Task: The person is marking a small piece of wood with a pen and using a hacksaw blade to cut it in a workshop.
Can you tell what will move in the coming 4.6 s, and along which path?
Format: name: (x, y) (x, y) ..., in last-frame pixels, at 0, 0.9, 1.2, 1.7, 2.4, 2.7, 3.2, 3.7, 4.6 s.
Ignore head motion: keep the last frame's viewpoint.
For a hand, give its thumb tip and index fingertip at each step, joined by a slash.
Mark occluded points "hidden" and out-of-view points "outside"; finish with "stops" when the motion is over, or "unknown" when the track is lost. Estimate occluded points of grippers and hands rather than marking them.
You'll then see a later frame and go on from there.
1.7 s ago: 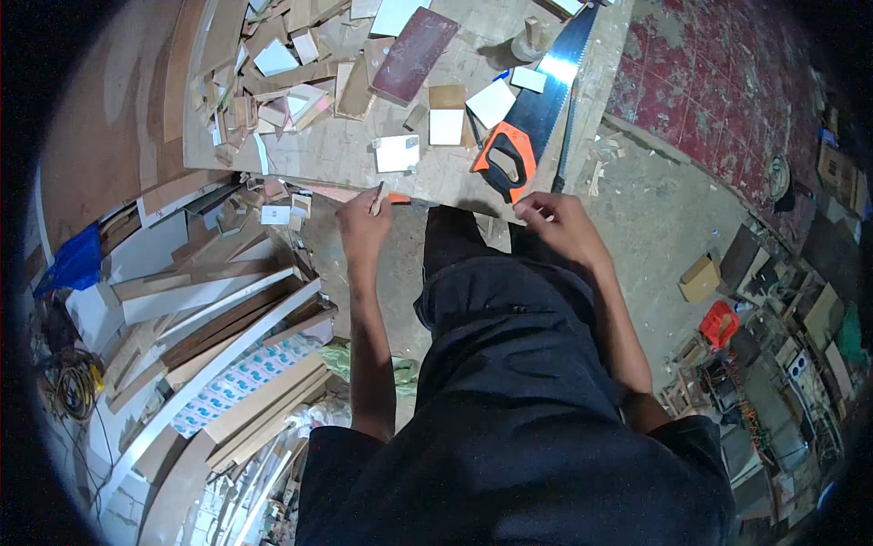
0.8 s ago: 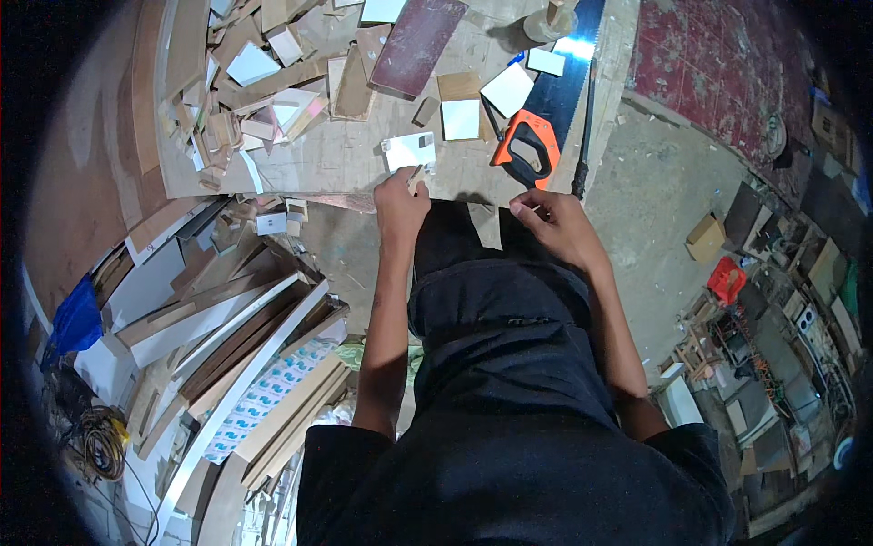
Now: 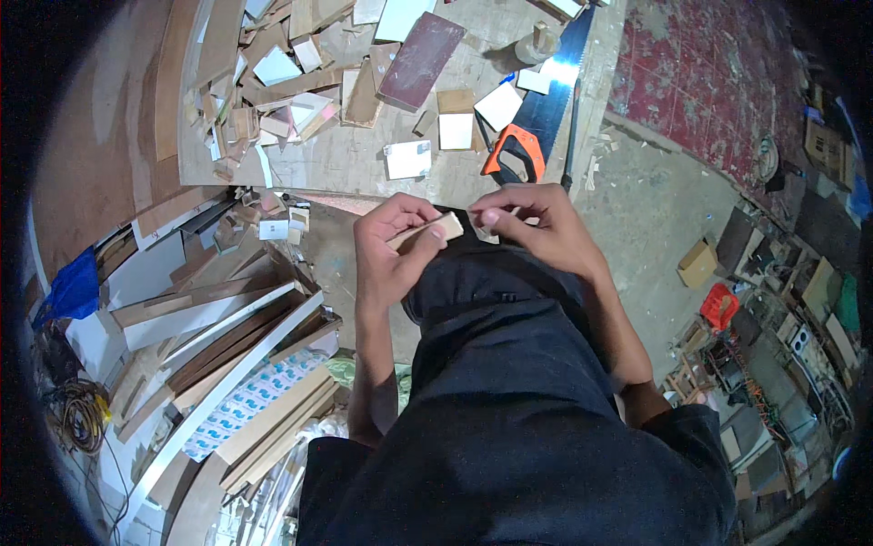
small wood strip: (428, 232) (552, 276) (593, 287) (591, 162) (568, 154) (567, 153) (578, 156) stops
thin hacksaw with black handle: (572, 139) (565, 137) (594, 156) (630, 162) (601, 140) stops
left hand: (435, 227)/(431, 217) (566, 272)/(561, 257) (606, 283)/(607, 270) (598, 162)/(593, 153) (572, 152)/(573, 144) (568, 150)/(570, 143) (580, 123)/(588, 106) (577, 116)/(579, 102) (576, 116)/(576, 107)
right hand: (488, 213)/(481, 207) (552, 180)/(561, 175) (587, 191)/(584, 201) (603, 169)/(601, 165) (578, 156)/(573, 157) stops

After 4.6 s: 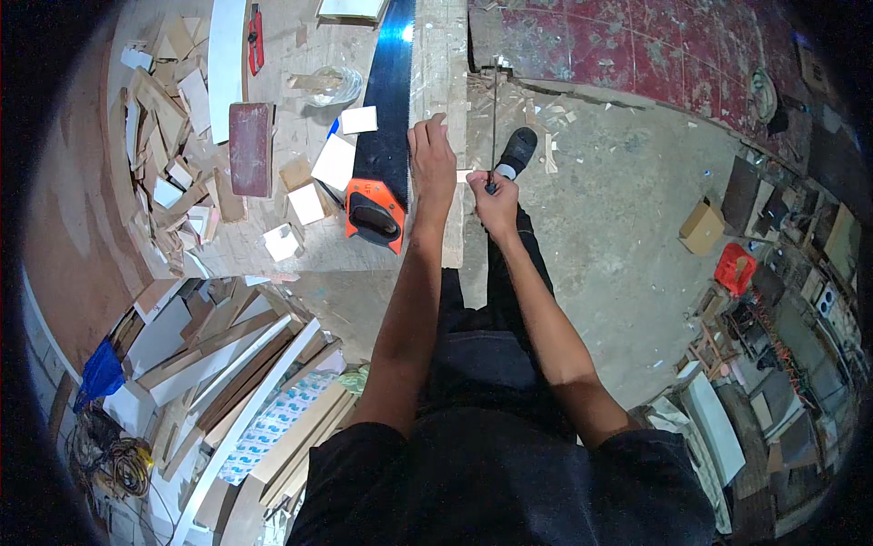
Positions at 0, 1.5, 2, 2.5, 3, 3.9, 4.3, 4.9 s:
thin hacksaw with black handle: (494, 132) (473, 176) (475, 175) (466, 175) stops
right hand: (469, 174)/(469, 177) (472, 202)/(470, 204) (475, 201)/(469, 208) (458, 206)/(468, 211) (455, 211)/(468, 210) (455, 217)/(464, 214) (453, 213)/(462, 212) (454, 221)/(469, 212)

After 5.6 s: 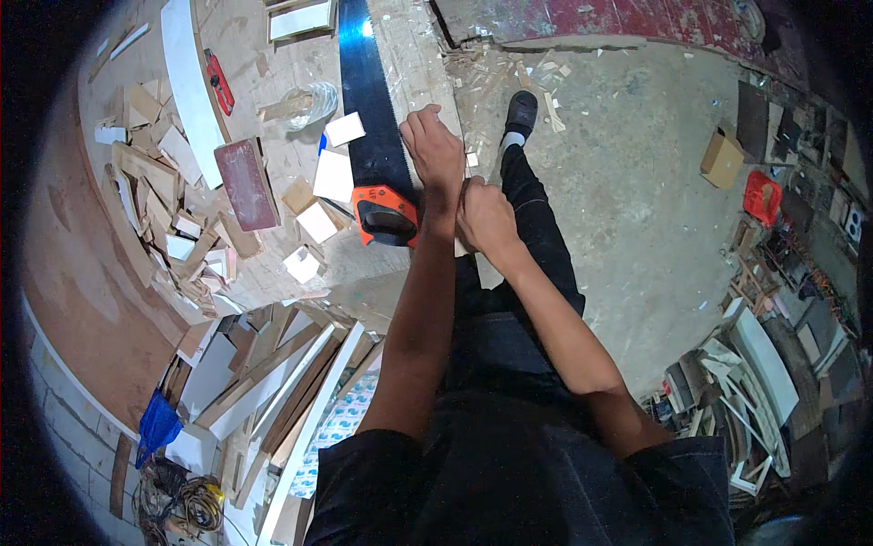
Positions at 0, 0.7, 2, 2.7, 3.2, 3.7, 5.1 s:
thin hacksaw with black handle: (467, 161) (469, 163) (467, 165) (467, 163) (465, 161) (464, 165) (463, 142)

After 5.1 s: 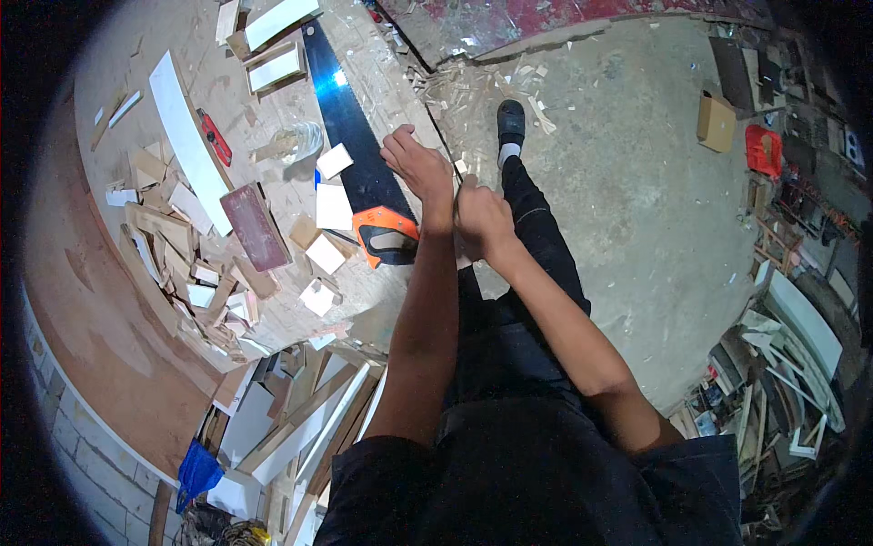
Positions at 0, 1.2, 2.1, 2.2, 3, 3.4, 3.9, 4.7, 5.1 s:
thin hacksaw with black handle: (449, 154) (455, 167) (451, 165) (450, 163) (457, 170) (458, 169) (459, 164) (464, 170) (464, 176)
right hand: (459, 197)/(469, 199) (462, 205)/(465, 201) (467, 199)/(466, 196) (466, 199)/(466, 197) (466, 198)/(470, 201) (465, 200)/(470, 204) (467, 193)/(471, 194) (469, 203)/(476, 203) (476, 216)/(482, 215)

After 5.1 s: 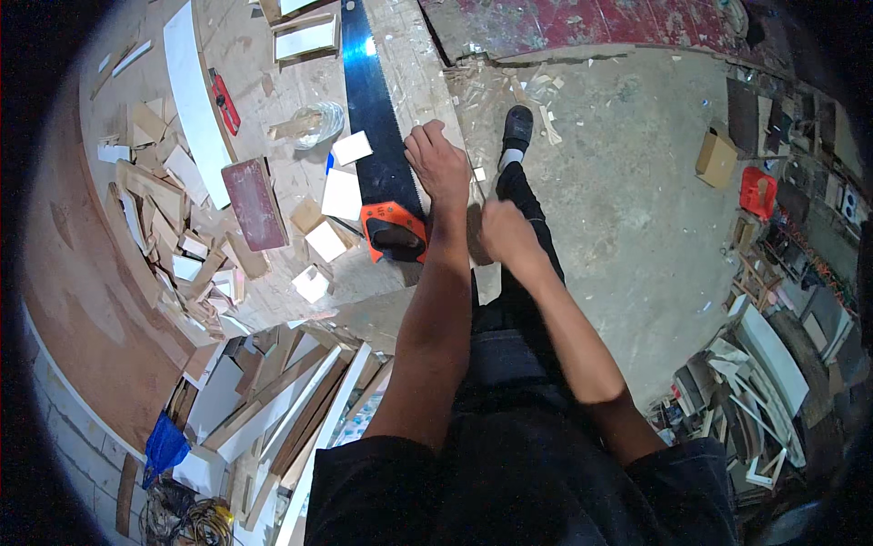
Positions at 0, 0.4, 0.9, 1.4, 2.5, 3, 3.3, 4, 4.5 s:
right hand: (484, 225)/(489, 224) (481, 228)/(485, 231) (483, 223)/(485, 223) (477, 213)/(481, 213) (481, 231)/(484, 230) (486, 232)/(485, 197) (485, 225)/(485, 191) (487, 232)/(482, 198) (499, 246)/(494, 210)

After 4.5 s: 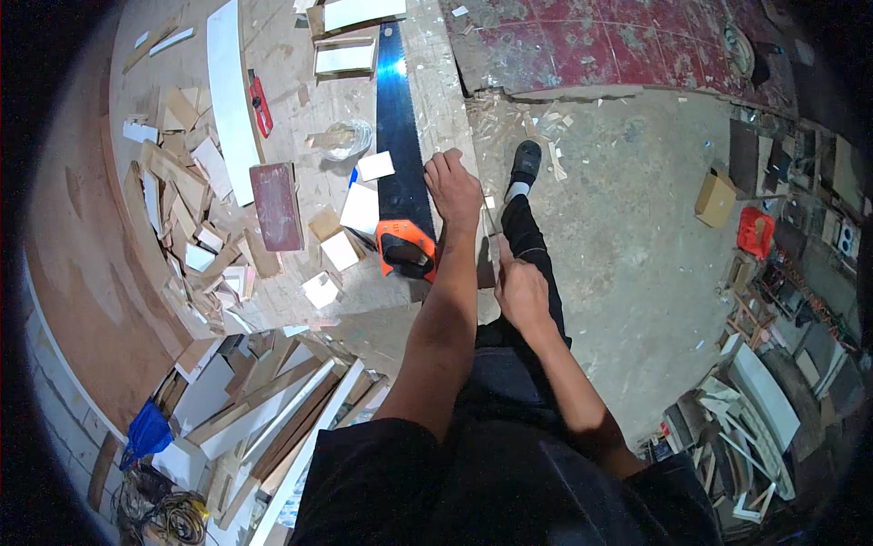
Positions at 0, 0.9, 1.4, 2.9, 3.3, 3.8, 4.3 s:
small wood strip: (488, 202) (495, 198) (491, 202) (494, 202) (495, 200) (490, 170) (486, 142)
thin hacksaw with black handle: (490, 218) (492, 212) (488, 207) (490, 206) (491, 199) (488, 168) (483, 146)
left hand: (464, 168)/(461, 153) (463, 164)/(461, 149) (461, 170)/(458, 153) (461, 175)/(458, 156) (462, 176)/(456, 157) (451, 139)/(448, 123) (451, 110)/(446, 98)
right hand: (505, 269)/(504, 235) (498, 252)/(500, 217) (495, 248)/(498, 209) (502, 243)/(500, 207) (501, 240)/(498, 206) (497, 209)/(493, 174) (494, 181)/(491, 148)

